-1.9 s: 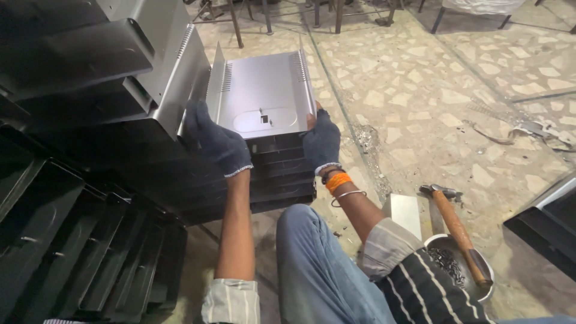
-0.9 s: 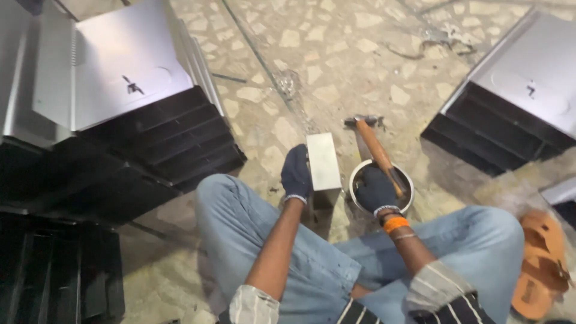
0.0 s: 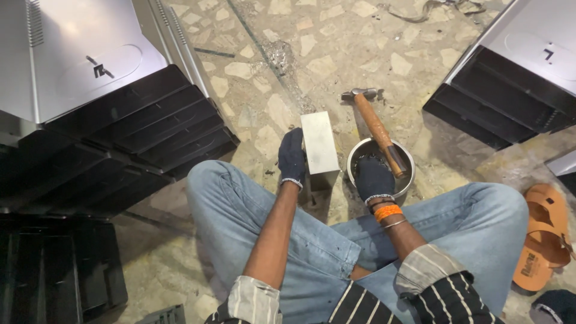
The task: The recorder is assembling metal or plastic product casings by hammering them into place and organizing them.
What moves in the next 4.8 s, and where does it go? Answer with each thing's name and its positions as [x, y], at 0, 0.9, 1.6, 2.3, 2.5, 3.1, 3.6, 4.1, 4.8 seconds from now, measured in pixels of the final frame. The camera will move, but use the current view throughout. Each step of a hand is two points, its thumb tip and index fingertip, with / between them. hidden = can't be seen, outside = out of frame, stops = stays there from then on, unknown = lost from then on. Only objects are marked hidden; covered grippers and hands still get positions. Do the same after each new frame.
silver vented metal casing: [540, 38] [540, 38] [540, 38] [540, 38] [540, 38] [540, 38] [540, 38] [540, 38] [530, 77]
left hand: [297, 134]/[301, 130] [296, 136]/[300, 133] [295, 136]/[300, 135] [293, 128]/[291, 124] [294, 128]/[293, 124] [296, 130]/[295, 126] [281, 118]/[277, 110] [477, 144]/[473, 123] [470, 128]/[475, 128]
right hand: [361, 170]/[361, 170] [355, 152]/[354, 158] [312, 173]/[315, 172] [332, 149]/[332, 143] [328, 146]/[325, 140] [327, 143]/[324, 132] [370, 146]/[373, 147] [547, 117]/[563, 125] [505, 157]/[510, 168]

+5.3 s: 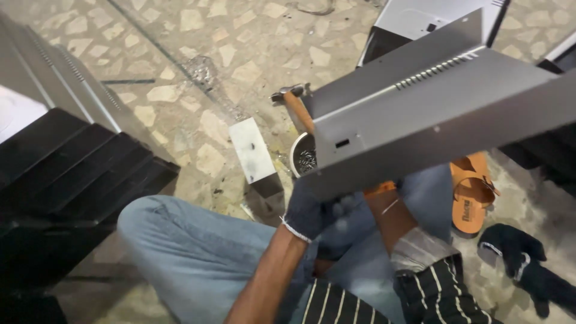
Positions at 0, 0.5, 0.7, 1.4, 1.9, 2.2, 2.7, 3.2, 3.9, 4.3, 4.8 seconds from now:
silver vented metal casing: [428, 112] [371, 84] [284, 102] [219, 126] [223, 130] [225, 129] [223, 132] [219, 128] [214, 128] [215, 129] [220, 128]
left hand: [338, 187]/[345, 178] [287, 180]/[303, 190] [189, 151]/[210, 142] [201, 148]/[199, 134] [207, 150]/[202, 137] [206, 149]/[202, 137] [204, 149]/[201, 137] [203, 145]/[197, 133] [201, 145]/[195, 133] [201, 143]/[196, 134] [205, 144]/[201, 134]
right hand: [364, 136]/[361, 126] [350, 113]/[327, 102] [338, 106]/[311, 100] [284, 156]/[289, 123] [277, 158]/[278, 124] [280, 157]/[283, 122] [278, 151]/[279, 130] [273, 147]/[273, 116] [271, 142]/[271, 115] [272, 140]/[272, 115] [276, 144]/[284, 123]

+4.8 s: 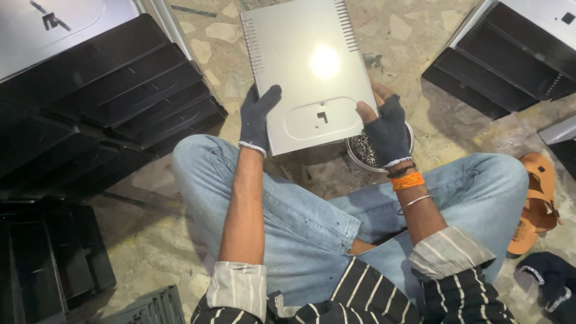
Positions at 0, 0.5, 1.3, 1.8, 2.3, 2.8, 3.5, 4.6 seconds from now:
silver vented metal casing: [309, 74] [309, 73] [312, 72] [314, 71] [316, 78] [319, 81] [318, 75] [313, 70]
wooden-handled hammer: [378, 86] [378, 86] [378, 86] [378, 86] [389, 90] [412, 67] [400, 134] [385, 133]
right hand: [359, 106]/[371, 85] [361, 105]/[371, 83] [363, 106]/[374, 87] [365, 105]/[379, 86] [389, 110]/[398, 98] [393, 108]/[400, 106] [375, 163]/[379, 139] [359, 145]/[376, 134]

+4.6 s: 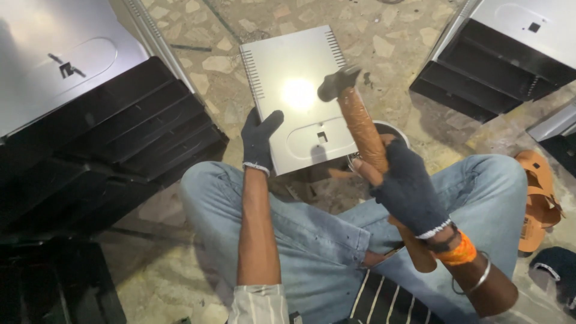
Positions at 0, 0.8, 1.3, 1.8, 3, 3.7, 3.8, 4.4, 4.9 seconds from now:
silver vented metal casing: [303, 99] [305, 101] [308, 101] [309, 104] [305, 105] [311, 98] [323, 86] [180, 6] [73, 33]
wooden-handled hammer: [373, 153] [362, 185] [370, 177] [452, 111] [387, 103] [370, 109] stops
left hand: [279, 114]/[275, 104] [280, 120]/[274, 113] [280, 120]/[274, 112] [280, 121]/[274, 115] [282, 122]/[277, 114] [279, 116]/[276, 103] [269, 113]/[272, 97] [146, 77]/[132, 57] [22, 90]/[16, 78]
right hand: [353, 164]/[368, 153] [358, 193]/[367, 179] [373, 192]/[384, 178] [409, 137]/[415, 130] [383, 116]/[390, 105] [362, 124]/[367, 115] [374, 124]/[367, 116] [249, 30]/[238, 7] [123, 38]/[121, 17]

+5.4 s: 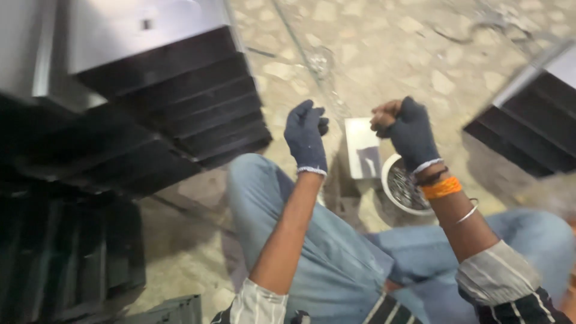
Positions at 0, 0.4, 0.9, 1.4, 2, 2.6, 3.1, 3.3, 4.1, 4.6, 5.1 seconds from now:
rectangular metal block: [362, 153] [391, 133] [384, 140] [370, 142] [359, 143] [357, 142] [358, 143] [357, 144] [358, 144] [374, 149] [374, 149]
small metal rivet: hidden hidden hidden hidden hidden hidden [369, 155] [359, 154] [366, 139] [380, 140] [380, 140]
left hand: [314, 110]/[310, 102] [345, 127]/[337, 113] [345, 128]/[339, 112] [331, 124]/[336, 113] [335, 129]/[336, 116] [335, 129]/[336, 116] [333, 127]/[336, 117] [332, 125]/[338, 117] [334, 125]/[340, 117] [347, 114]/[350, 107] [524, 158]/[524, 153]
right hand: [378, 115]/[374, 113] [395, 185]/[399, 178] [396, 180]/[396, 176] [403, 157]/[401, 162] [364, 170]/[364, 168] [365, 165]/[363, 151] [370, 151]/[379, 149] [359, 150]/[374, 147] [364, 143]/[370, 141] [403, 141]/[408, 140] outside

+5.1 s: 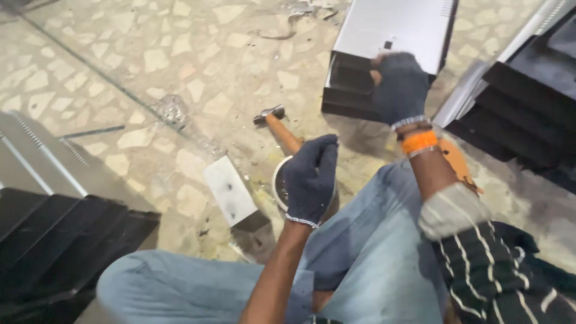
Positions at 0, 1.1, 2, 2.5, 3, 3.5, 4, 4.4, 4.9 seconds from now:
silver vented metal casing: [396, 27] [298, 87] [204, 155] [208, 158] [208, 157] [207, 155] stops
left hand: [329, 146]/[329, 139] [311, 163]/[305, 140] [176, 178]/[172, 163] [177, 180]/[172, 167] [180, 181]/[175, 168] [179, 179]/[175, 167] [177, 181]/[172, 168] [177, 179]/[177, 168] [180, 180]/[178, 168]
right hand: [372, 76]/[376, 64] [355, 130]/[343, 124] [261, 174]/[263, 139] [260, 174]/[262, 140] [260, 173]/[262, 141] [259, 171]/[259, 142] [257, 167]/[257, 139] [259, 166]/[257, 141] [300, 158]/[310, 149]

